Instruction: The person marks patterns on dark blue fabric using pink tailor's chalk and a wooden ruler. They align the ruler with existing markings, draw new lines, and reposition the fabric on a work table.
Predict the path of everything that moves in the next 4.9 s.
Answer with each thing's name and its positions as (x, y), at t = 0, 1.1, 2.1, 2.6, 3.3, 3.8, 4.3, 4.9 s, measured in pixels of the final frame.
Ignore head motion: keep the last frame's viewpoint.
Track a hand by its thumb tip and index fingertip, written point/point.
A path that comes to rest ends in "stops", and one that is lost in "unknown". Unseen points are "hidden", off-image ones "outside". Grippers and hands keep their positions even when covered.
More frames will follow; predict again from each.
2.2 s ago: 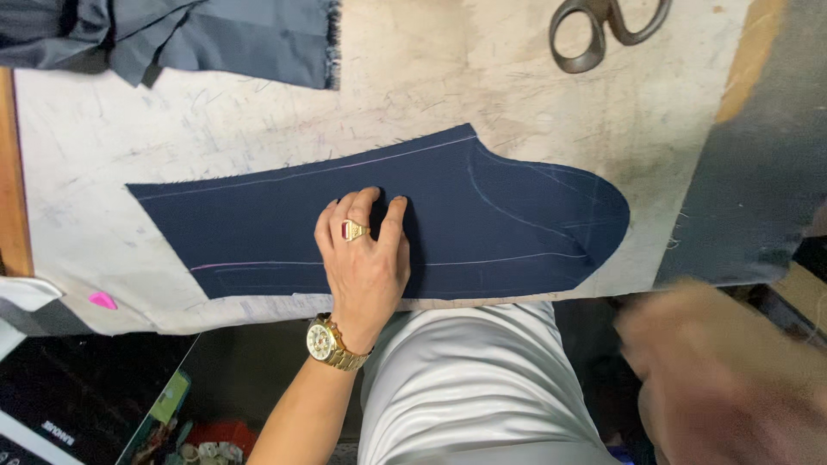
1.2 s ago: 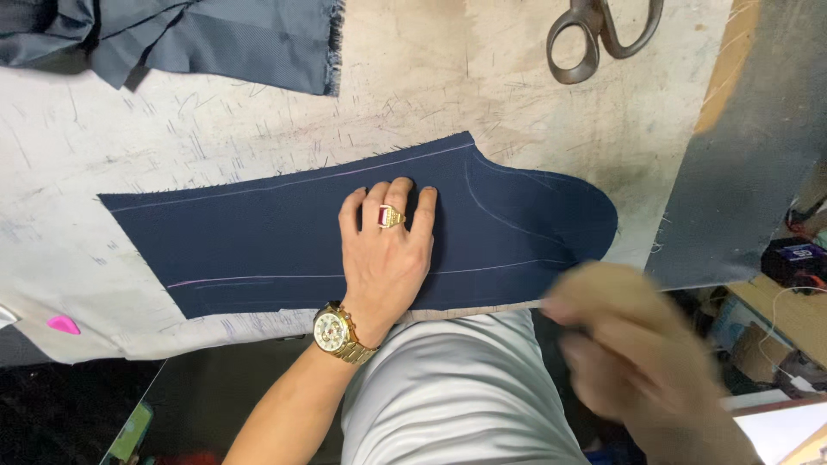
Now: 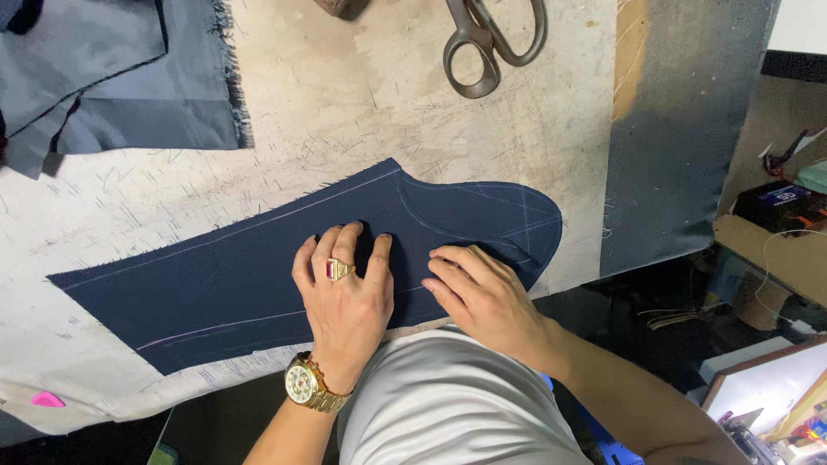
pink tailor's chalk: (48, 400) (48, 400) (33, 415) (106, 395) (250, 453) (384, 346) (448, 257) (446, 194)
long wooden ruler: outside outside outside outside outside (261, 360) (283, 316) (260, 300)
left hand: (376, 261)/(387, 238) (257, 313)/(253, 296) (43, 417)/(14, 428) outside outside outside (330, 334)/(313, 328) (287, 302)/(274, 303)
right hand: (426, 280)/(424, 264) (385, 269)/(385, 253) (173, 410)/(170, 389) (79, 444)/(84, 429) outside (378, 387)/(385, 373) (440, 287)/(443, 291) (434, 212)/(431, 198)

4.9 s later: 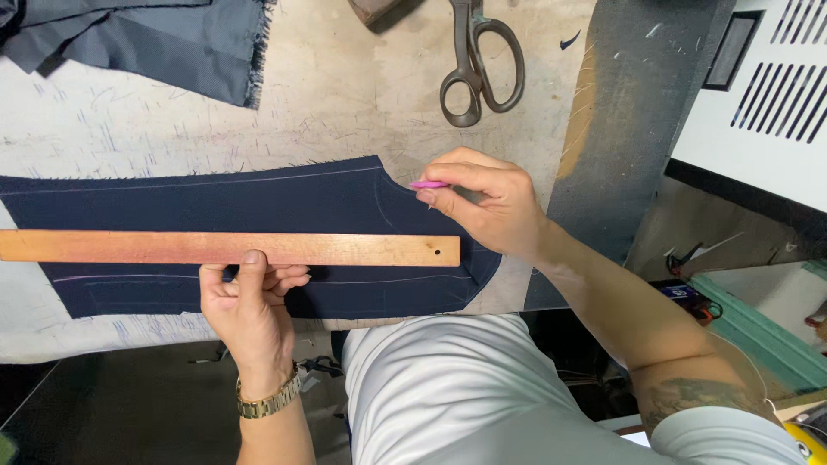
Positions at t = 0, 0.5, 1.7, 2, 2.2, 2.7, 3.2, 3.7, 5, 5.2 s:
pink tailor's chalk: (429, 185) (456, 187) (395, 147) (380, 146) (378, 146) (375, 152) (362, 143) (355, 138) (354, 141) (356, 147)
long wooden ruler: (222, 248) (222, 243) (207, 227) (211, 225) (210, 225) (209, 226) (208, 219) (213, 209) stops
left hand: (254, 250)/(239, 251) (262, 245)/(247, 246) (240, 223)/(217, 229) (237, 221)/(216, 228) (235, 221)/(215, 228) (237, 220)/(215, 228) (231, 213)/(212, 232) (233, 203)/(215, 221) stops
right hand: (419, 192)/(420, 179) (433, 180)/(437, 187) (409, 160)/(405, 146) (398, 162)/(386, 150) (396, 159)/(387, 146) (395, 164)/(384, 153) (377, 155)/(368, 150) (369, 147)/(363, 143) (369, 149)/(365, 147) (374, 155)/(368, 146)

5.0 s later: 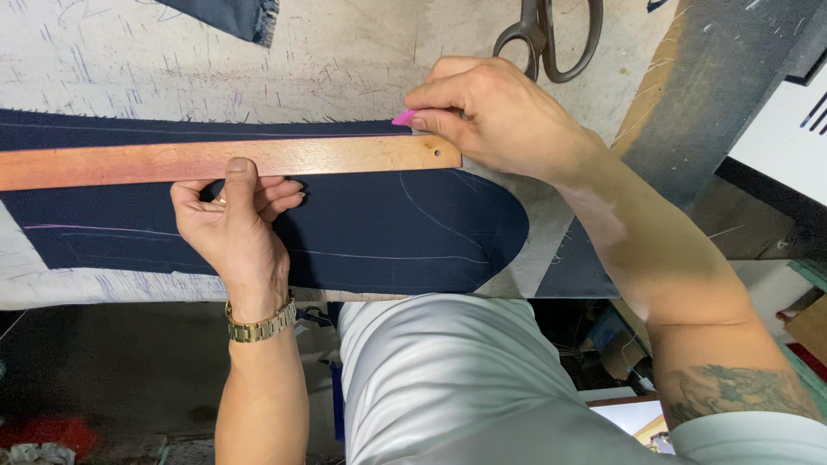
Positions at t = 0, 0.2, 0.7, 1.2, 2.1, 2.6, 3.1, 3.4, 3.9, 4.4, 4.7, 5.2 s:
pink tailor's chalk: (403, 118) (405, 123) (401, 129) (401, 132) (395, 135) (385, 136) (381, 137) (381, 136) (382, 137) (365, 139) (348, 138) (325, 138)
long wooden ruler: (213, 160) (213, 160) (210, 161) (210, 161) (207, 162) (207, 162) (209, 161) (205, 160) (204, 160) (192, 161) (178, 160) (167, 159)
left hand: (237, 160)/(214, 180) (237, 158)/(215, 182) (235, 159)/(216, 182) (233, 160)/(214, 183) (230, 160)/(211, 182) (233, 162)/(214, 181) (232, 163)/(215, 179) (228, 161)/(210, 178) (222, 163)/(203, 179) (221, 160)/(202, 181) stops
right hand: (407, 120)/(400, 116) (411, 127)/(402, 115) (409, 129)/(401, 125) (410, 136)/(401, 128) (405, 138)/(398, 130) (398, 140)/(390, 133) (391, 140)/(390, 133) (393, 136)/(389, 131) (391, 139)/(393, 132) (376, 141)/(372, 136) (355, 142)/(354, 132) (334, 139)/(335, 133)

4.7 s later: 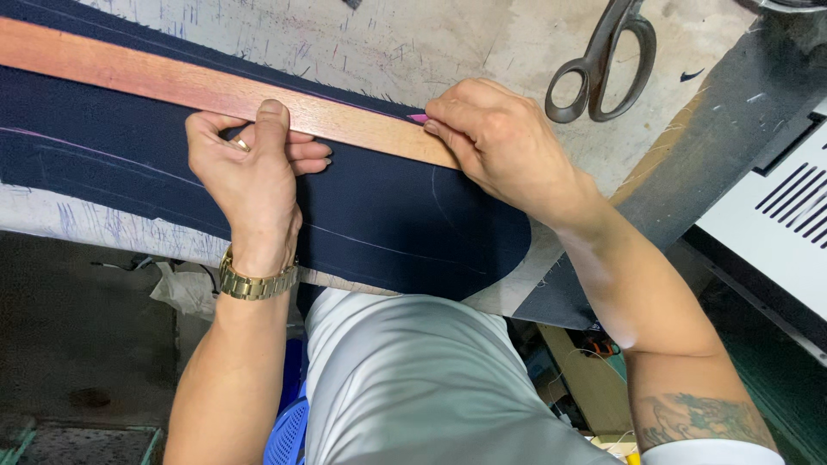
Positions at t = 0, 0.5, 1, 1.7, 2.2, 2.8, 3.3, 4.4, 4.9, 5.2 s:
pink tailor's chalk: (419, 119) (397, 113) (399, 114) (398, 115) (398, 113) (397, 113) (396, 112) (343, 96) stops
long wooden ruler: (227, 94) (216, 90) (210, 91) (208, 90) (209, 90) (207, 87) (206, 88) (195, 86) stops
left hand: (271, 105)/(242, 120) (270, 103)/(241, 118) (272, 105)/(243, 120) (260, 99)/(232, 113) (258, 100)/(233, 114) (257, 98)/(230, 111) (256, 95)/(228, 113) (258, 99)/(231, 115) (248, 95)/(220, 113) (238, 92)/(208, 108)
right hand: (427, 124)/(425, 115) (408, 116)/(406, 111) (408, 120)/(409, 112) (408, 120)/(409, 112) (407, 116)/(408, 111) (406, 117)/(408, 109) (403, 116)/(404, 107) (344, 101)/(352, 94) stops

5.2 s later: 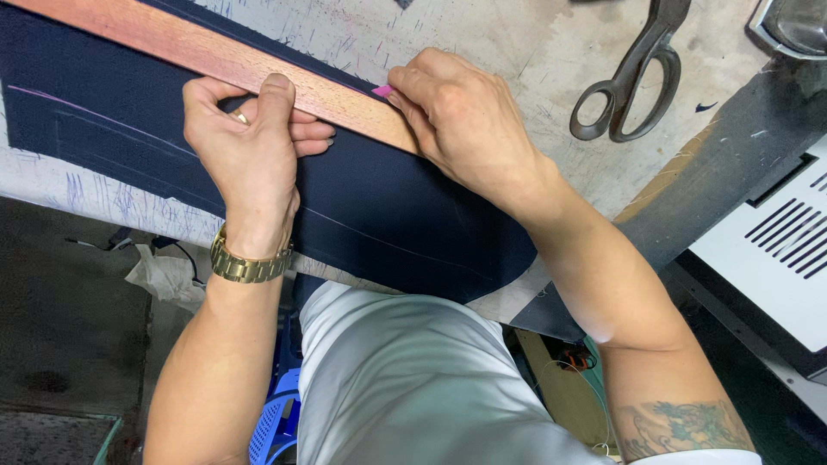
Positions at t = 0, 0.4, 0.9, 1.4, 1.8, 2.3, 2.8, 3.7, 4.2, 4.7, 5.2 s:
pink tailor's chalk: (382, 90) (382, 89) (367, 86) (298, 49) (566, 174) (572, 201) stops
long wooden ruler: (235, 63) (234, 62) (225, 59) (204, 54) outside outside stops
left hand: (278, 77)/(245, 90) (271, 72)/(241, 86) (271, 70)/(240, 85) (273, 75)/(241, 86) outside (79, 96)/(97, 81) (172, 138)/(185, 135) (74, 79)/(99, 72) (53, 59)/(79, 60) (74, 72)/(90, 77) (23, 33)/(51, 36)
right hand: (388, 95)/(392, 87) (388, 93)/(394, 88) (373, 91)/(373, 85) (300, 49)/(326, 64) (574, 176)/(580, 168) (473, 222)/(495, 220) (457, 221)/(479, 213) (366, 220)/(377, 216) (313, 201)/(313, 191) (352, 214)/(360, 208) (354, 224)/(362, 218)

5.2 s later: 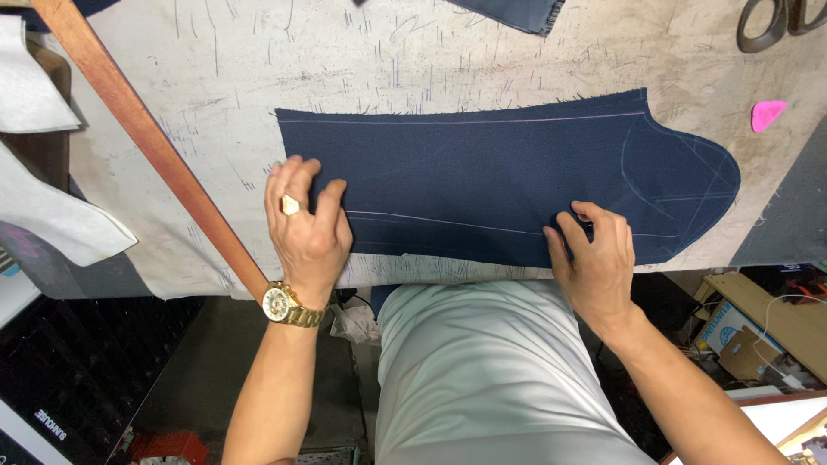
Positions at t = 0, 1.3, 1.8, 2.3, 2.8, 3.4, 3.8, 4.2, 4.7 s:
left hand: (330, 190)/(344, 185) (388, 212)/(413, 205) (388, 204)/(413, 190) (396, 205)/(414, 183) (402, 216)/(415, 198) (411, 222)/(424, 203) (418, 224)/(433, 202) (476, 202)/(494, 184) (403, 221)/(417, 201)
right hand: (550, 226)/(559, 218) (481, 226)/(486, 214) (514, 184)/(521, 172) (532, 167)/(541, 156) (521, 165)/(527, 163) (565, 184)/(568, 177) (578, 181)/(580, 172) (560, 194)/(557, 185) (593, 188)/(594, 179)

